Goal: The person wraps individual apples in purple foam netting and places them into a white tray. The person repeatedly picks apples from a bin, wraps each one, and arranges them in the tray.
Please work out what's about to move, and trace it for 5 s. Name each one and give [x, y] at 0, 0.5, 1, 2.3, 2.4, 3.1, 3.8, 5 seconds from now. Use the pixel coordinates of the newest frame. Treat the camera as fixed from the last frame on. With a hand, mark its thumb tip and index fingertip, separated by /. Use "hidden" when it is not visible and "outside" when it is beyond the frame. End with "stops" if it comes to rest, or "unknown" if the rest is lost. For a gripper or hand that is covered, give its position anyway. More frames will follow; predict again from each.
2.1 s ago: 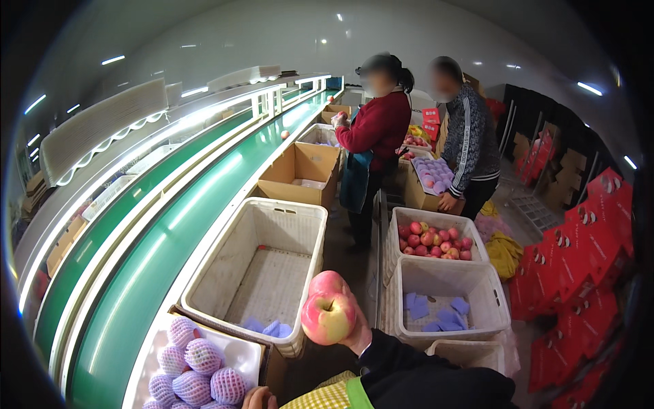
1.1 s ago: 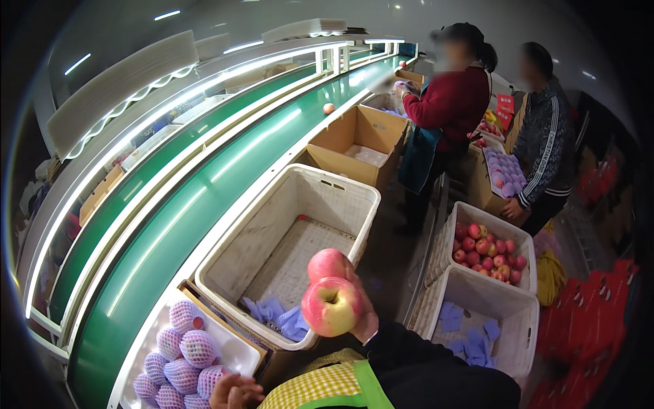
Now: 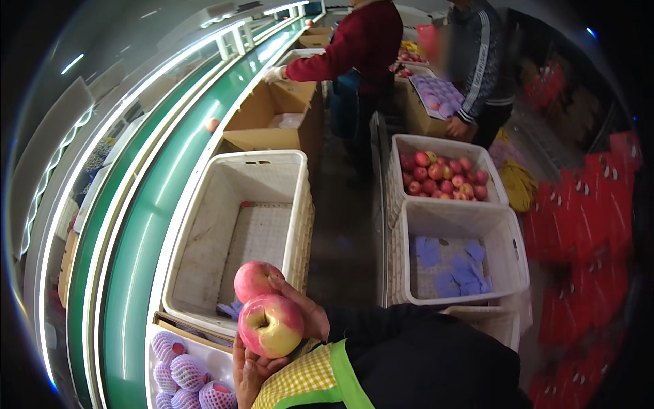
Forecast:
pair of red-yellow apples: [268, 312] [353, 258] [424, 237] [442, 244] [443, 254] [428, 253] [433, 252] [419, 266]
pale pink apple: [212, 125] [212, 125] [212, 125] [212, 125] [137, 280] [142, 246] [224, 237] [244, 256]
left hand: [246, 358]/[240, 330] [247, 359]/[250, 336] [253, 353]/[257, 333] [145, 271]/[136, 266] [149, 274]/[144, 267] [119, 249]/[125, 249] [168, 231]/[177, 227] [220, 279]/[225, 281]
right hand: [279, 276]/[252, 298] [356, 242]/[343, 236] [446, 223]/[426, 217] [449, 238]/[445, 232] [451, 245]/[449, 240] [449, 238]/[435, 231] [454, 237]/[443, 228] [428, 252]/[417, 255]

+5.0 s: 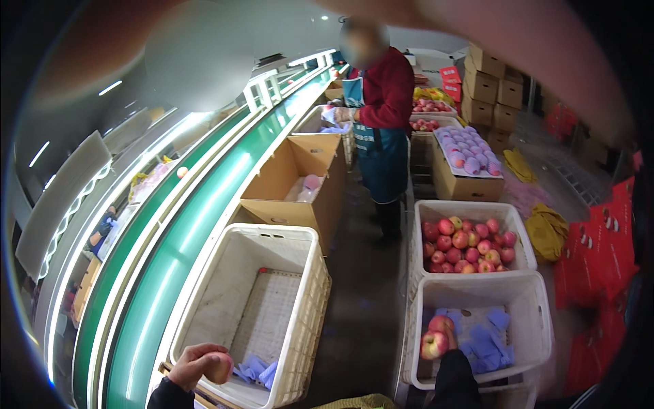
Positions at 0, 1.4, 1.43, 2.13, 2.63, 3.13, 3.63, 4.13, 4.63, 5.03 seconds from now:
pair of red-yellow apples: [436, 338] [395, 389] [395, 389] [395, 389] [395, 389] [395, 389] [395, 389] [395, 389] hidden hidden
pale pink apple: [217, 367] [273, 388] [271, 389] outside outside outside outside outside outside outside
purple foam net: hidden hidden hidden hidden hidden [223, 398] [249, 401] [241, 398] [243, 402] [235, 379]
left hand: [217, 357]/[224, 355] [253, 390]/[263, 374] [250, 391]/[262, 375] outside outside outside/[244, 407] outside/[266, 408] outside outside [220, 407]/[227, 397]
right hand: [446, 325]/[435, 327] [278, 408]/[262, 369] [278, 407]/[262, 369] [246, 372]/[238, 360] [257, 372]/[260, 372] [235, 399]/[228, 390] outside outside outside/[244, 408] [243, 372]/[229, 373]

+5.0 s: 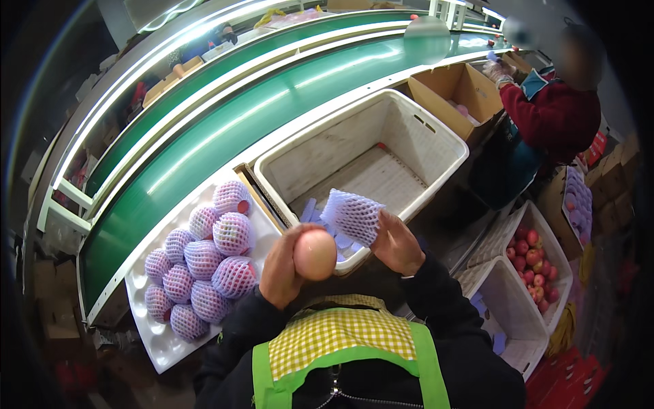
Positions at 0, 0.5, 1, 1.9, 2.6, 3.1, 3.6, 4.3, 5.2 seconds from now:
pale pink apple: [315, 254] [324, 241] [364, 256] [343, 217] [301, 249] [291, 246] [293, 273] [111, 278] [143, 251]
purple foam net: [353, 217] [347, 224] [333, 241] [342, 217] [302, 248] [292, 248] [293, 273] [111, 278] [143, 251]
left hand: [314, 238]/[322, 232] [304, 219]/[320, 219] [316, 236]/[338, 232] [333, 263]/[330, 254] [266, 221]/[300, 218] [298, 249]/[290, 228] [298, 268]/[289, 245] [108, 265]/[120, 262] [149, 235]/[156, 237]
right hand: [375, 215]/[346, 208] [333, 273]/[332, 225] [393, 266]/[346, 232] [332, 244]/[356, 195] [320, 270]/[309, 217] [303, 244]/[302, 223] [298, 244]/[296, 253] [282, 262]/[276, 251] [281, 275]/[279, 262]

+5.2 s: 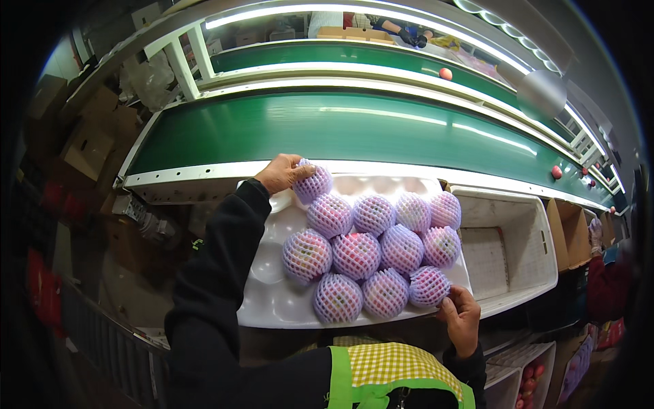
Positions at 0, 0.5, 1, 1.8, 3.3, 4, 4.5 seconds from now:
pale pink apple: [312, 181] [313, 186] [331, 187] stops
purple foam net: [312, 181] [313, 186] [331, 187] stops
red apple: [556, 172] [556, 172] [556, 172] [509, 153] [565, 234] [569, 265] [573, 268]
purple foam net: hidden hidden hidden hidden [492, 222] [497, 248] [511, 243]
white foam tray of wrapped apples: [349, 252] [363, 255] [366, 250] [368, 239] stops
left hand: [314, 167]/[308, 171] [302, 173]/[301, 159] [304, 170]/[305, 167] [451, 184]/[443, 161] [503, 222]/[495, 241] [499, 254]/[490, 267] [506, 250]/[497, 265]
right hand: [444, 301]/[445, 288] [436, 302]/[438, 291] [442, 300]/[440, 288] [498, 159]/[508, 147] [494, 229]/[496, 213] [506, 251]/[497, 246] [512, 272]/[520, 252]

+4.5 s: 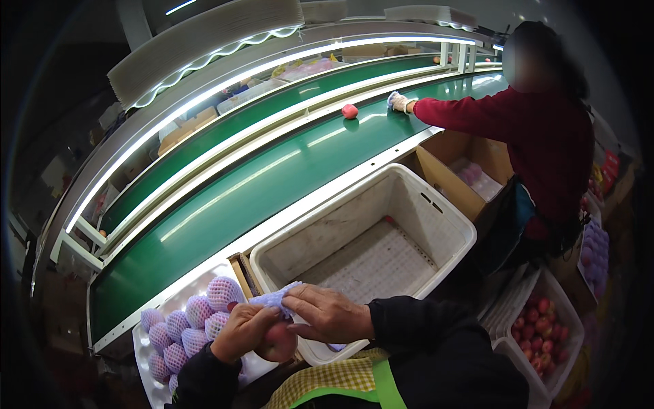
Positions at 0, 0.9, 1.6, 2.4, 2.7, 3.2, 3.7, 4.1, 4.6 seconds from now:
red apple: [277, 342] [279, 304] [272, 279] [300, 312] [304, 321] [270, 258] [254, 279] [211, 284] [188, 283]
purple foam net: [276, 300] [318, 266] [306, 273] [282, 299] [283, 310] [277, 255] [261, 276] [218, 280] [193, 280]
left hand: [275, 309]/[283, 325] [261, 272]/[283, 281] [282, 278]/[270, 257] [278, 288]/[297, 278] [271, 309]/[294, 291] [268, 288]/[260, 283] [247, 276]/[257, 257] [208, 279]/[214, 257] [144, 346]/[148, 332]
right hand: [290, 332]/[285, 307] [351, 236]/[309, 254] [312, 266]/[288, 265] [344, 315]/[288, 292] [352, 315]/[287, 299] [284, 276]/[289, 228] [271, 302]/[270, 242] [237, 285]/[224, 249] [198, 287]/[191, 255]

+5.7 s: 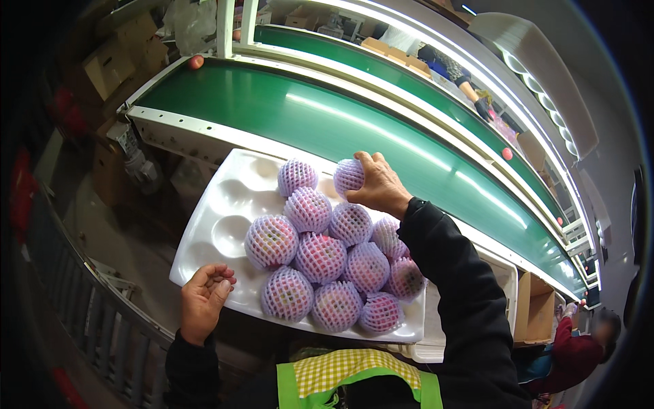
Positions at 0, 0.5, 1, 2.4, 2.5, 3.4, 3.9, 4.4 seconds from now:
red apple: [350, 178] [335, 184] [328, 182] [344, 188] stops
purple foam net: [350, 178] [335, 184] [328, 182] [344, 188] stops
red apple: [196, 62] [196, 62] [196, 62] [196, 62] [196, 62] [196, 62] [139, 72] [164, 63]
left hand: [226, 283]/[225, 266] [227, 285]/[224, 268] [226, 285]/[223, 268] [199, 277]/[201, 265] [191, 274]/[192, 263] [152, 119]/[150, 111] [166, 92]/[169, 89] [194, 76]/[198, 66]
right hand: [350, 194]/[359, 158] [345, 196]/[337, 158] [330, 202]/[327, 169] [306, 170]/[296, 146] [306, 172]/[298, 151] [313, 177]/[322, 156] [296, 227]/[320, 210] [307, 255]/[331, 242]

